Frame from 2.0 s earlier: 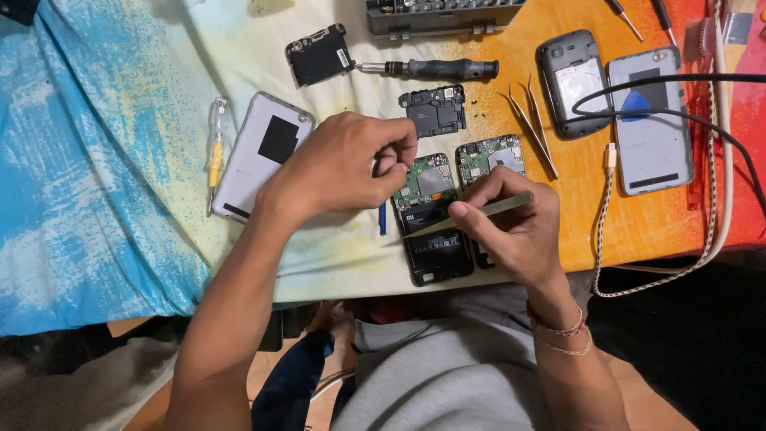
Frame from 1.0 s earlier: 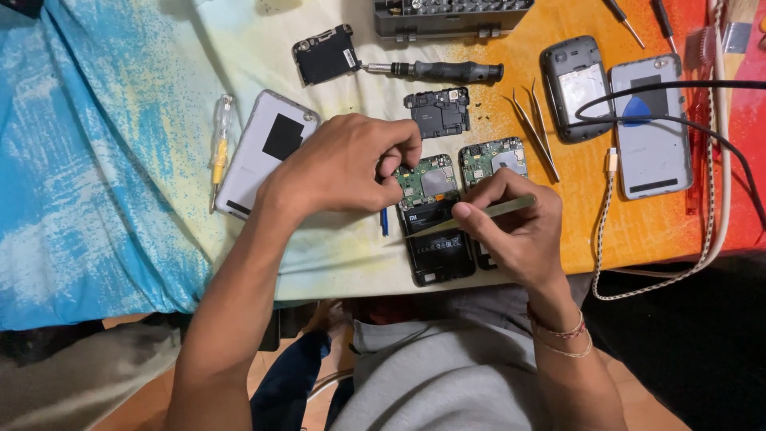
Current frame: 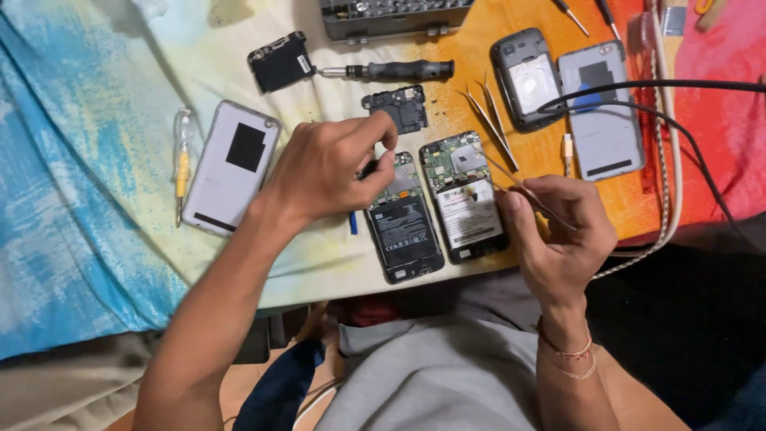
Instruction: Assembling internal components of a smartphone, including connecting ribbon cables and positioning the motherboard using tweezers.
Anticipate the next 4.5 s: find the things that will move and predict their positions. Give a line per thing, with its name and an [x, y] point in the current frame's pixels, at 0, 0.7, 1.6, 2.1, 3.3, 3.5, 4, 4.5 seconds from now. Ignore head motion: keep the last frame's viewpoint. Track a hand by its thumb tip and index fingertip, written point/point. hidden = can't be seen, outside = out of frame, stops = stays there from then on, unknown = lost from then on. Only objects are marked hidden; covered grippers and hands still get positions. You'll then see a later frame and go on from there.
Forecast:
straight metal tweezers: [530, 196] [512, 190] stops
left hand: [385, 160]/[382, 156] [358, 170]/[367, 164] [347, 187]/[347, 167] [346, 171]/[367, 168] [367, 162]/[368, 170] [363, 164]/[366, 170] [343, 122]/[374, 187] [277, 183]/[369, 167]
right hand: [514, 191]/[530, 181] [510, 187]/[516, 178] [370, 167]/[374, 162] [381, 246]/[403, 233] [391, 243]/[407, 229] [389, 243]/[405, 228] [391, 245]/[406, 232] [395, 247]/[409, 233]

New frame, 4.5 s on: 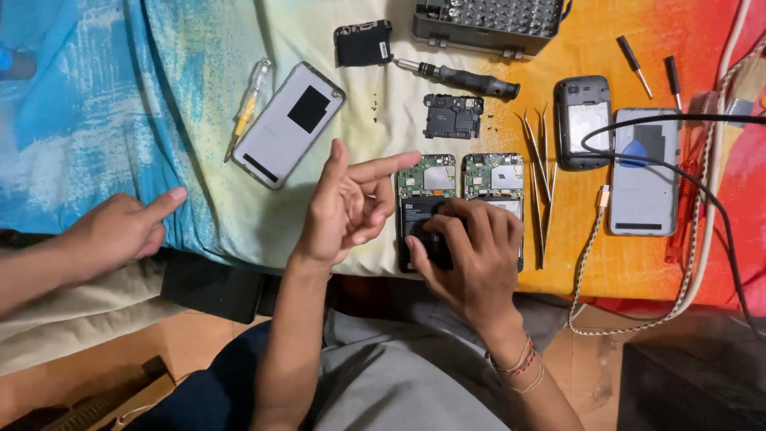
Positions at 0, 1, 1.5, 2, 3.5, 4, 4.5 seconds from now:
left hand: [332, 142]/[414, 157] [450, 258]/[452, 242] [444, 250]/[447, 229] [446, 263]/[443, 240] [406, 247]/[397, 211] [401, 241]/[397, 203] [402, 249]/[398, 196]
right hand: [416, 236]/[432, 227] [476, 248]/[485, 227] [476, 249]/[485, 228] [470, 254]/[479, 232] [419, 243]/[416, 216] [423, 241]/[422, 213] [415, 250]/[413, 228]

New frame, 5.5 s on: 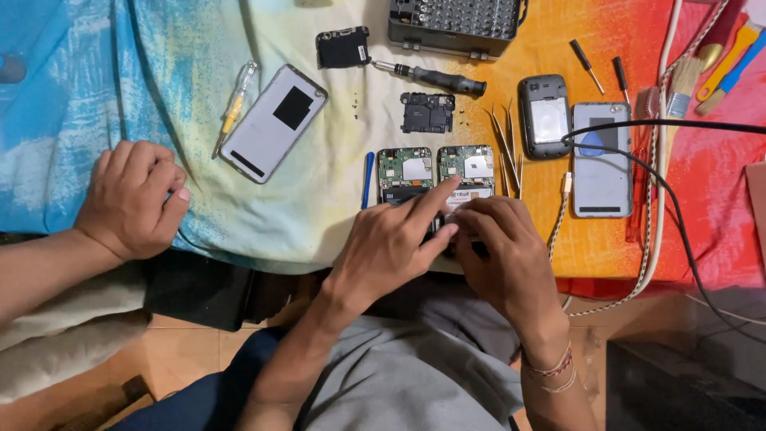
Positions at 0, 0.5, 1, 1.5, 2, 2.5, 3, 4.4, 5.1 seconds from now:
straight metal tweezers: [512, 182] [512, 182] [512, 182] [512, 182] [512, 182] [512, 182] [512, 182] [538, 183] [472, 184]
left hand: [445, 227]/[458, 178] [398, 156]/[400, 134] [401, 157]/[407, 136] [394, 152]/[402, 130] [393, 146]/[393, 121] [446, 136]/[459, 112] [442, 154]/[456, 134] [374, 171]/[429, 107] [419, 170]/[400, 101]
right hand: [461, 228]/[456, 215] [444, 202]/[442, 204] [452, 198]/[449, 198] [447, 200]/[445, 200] [446, 199]/[444, 199] [461, 196]/[458, 197] [502, 181]/[501, 176] [512, 180]/[514, 157] [456, 190]/[446, 175]

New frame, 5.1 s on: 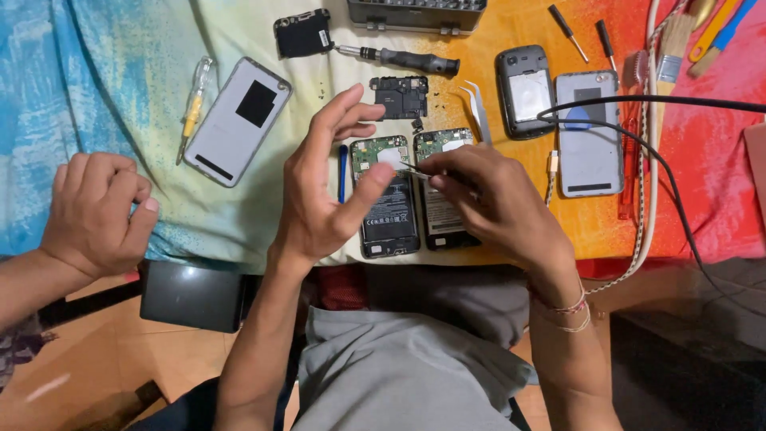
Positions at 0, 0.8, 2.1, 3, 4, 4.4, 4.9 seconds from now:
straight metal tweezers: [440, 178] [413, 173] [412, 172] [434, 181] [482, 171] [476, 168] [467, 171]
left hand: [384, 166]/[358, 92] [402, 261]/[348, 134] [401, 256]/[349, 132] [398, 256]/[367, 178] [451, 219]/[427, 179] [449, 221]/[425, 184] [449, 221]/[424, 194]
right hand: [432, 182]/[420, 166] [403, 176]/[392, 173] [410, 170]/[391, 171] [433, 184]/[420, 181] [475, 176]/[463, 169] [472, 172]/[454, 167] [475, 169]/[457, 173]

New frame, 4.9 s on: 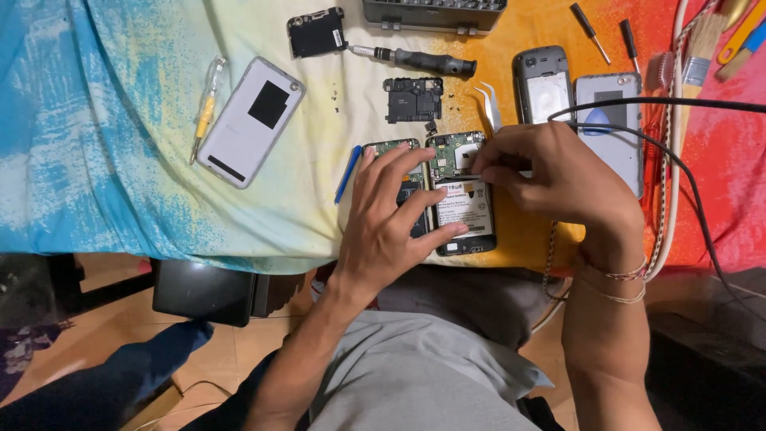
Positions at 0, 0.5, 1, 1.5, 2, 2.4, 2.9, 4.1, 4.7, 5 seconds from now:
straight metal tweezers: [485, 176] [507, 176] [503, 153] [508, 195] [492, 207] [489, 204] [488, 189] [473, 170] stops
left hand: [465, 226]/[440, 199] [462, 222]/[401, 128] [429, 143]/[436, 106] [463, 255]/[462, 195] [488, 315]/[448, 212] [481, 302]/[445, 201] [449, 249]/[421, 170] [464, 253]/[418, 120] [463, 261]/[424, 121] [462, 262]/[427, 122]
right hand: [492, 173]/[474, 177] [501, 174]/[493, 170] [494, 151]/[487, 150] [513, 196]/[493, 186] [502, 198]/[480, 190] [500, 201]/[481, 195] [493, 188]/[478, 184] [469, 162]/[485, 156] [472, 161]/[488, 159] [474, 158]/[488, 161]

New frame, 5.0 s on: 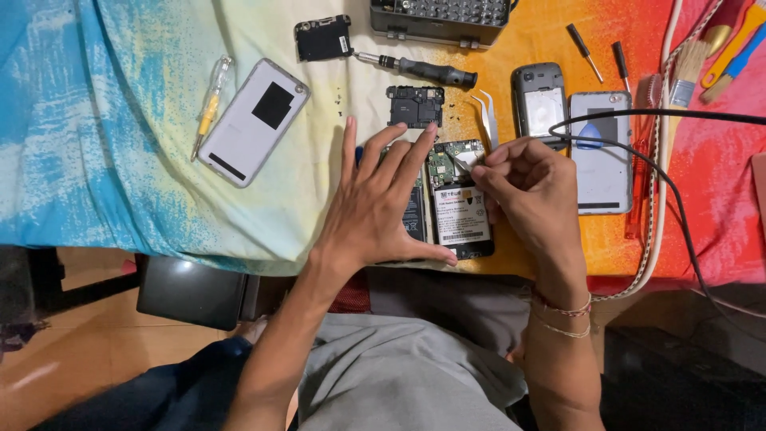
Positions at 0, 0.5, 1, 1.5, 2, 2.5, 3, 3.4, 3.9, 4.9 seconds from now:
straight metal tweezers: [473, 172] [473, 172] [475, 175] [477, 176] [486, 167] [467, 198] stops
left hand: [460, 265]/[432, 127] [461, 266]/[431, 126] [461, 265]/[432, 127] [461, 265]/[434, 129] [446, 164]/[448, 145] [439, 138]/[435, 150] [431, 147]/[435, 150] [427, 143]/[434, 147] [428, 128]/[437, 146] [414, 237]/[405, 216]
right hand: [475, 165]/[489, 168] [472, 164]/[488, 170] [473, 165]/[488, 169] [463, 172]/[481, 166] [487, 156]/[503, 165] [461, 202]/[474, 193] [458, 201]/[470, 192] [458, 201]/[469, 192] [457, 202]/[469, 193] [462, 195]/[468, 183]

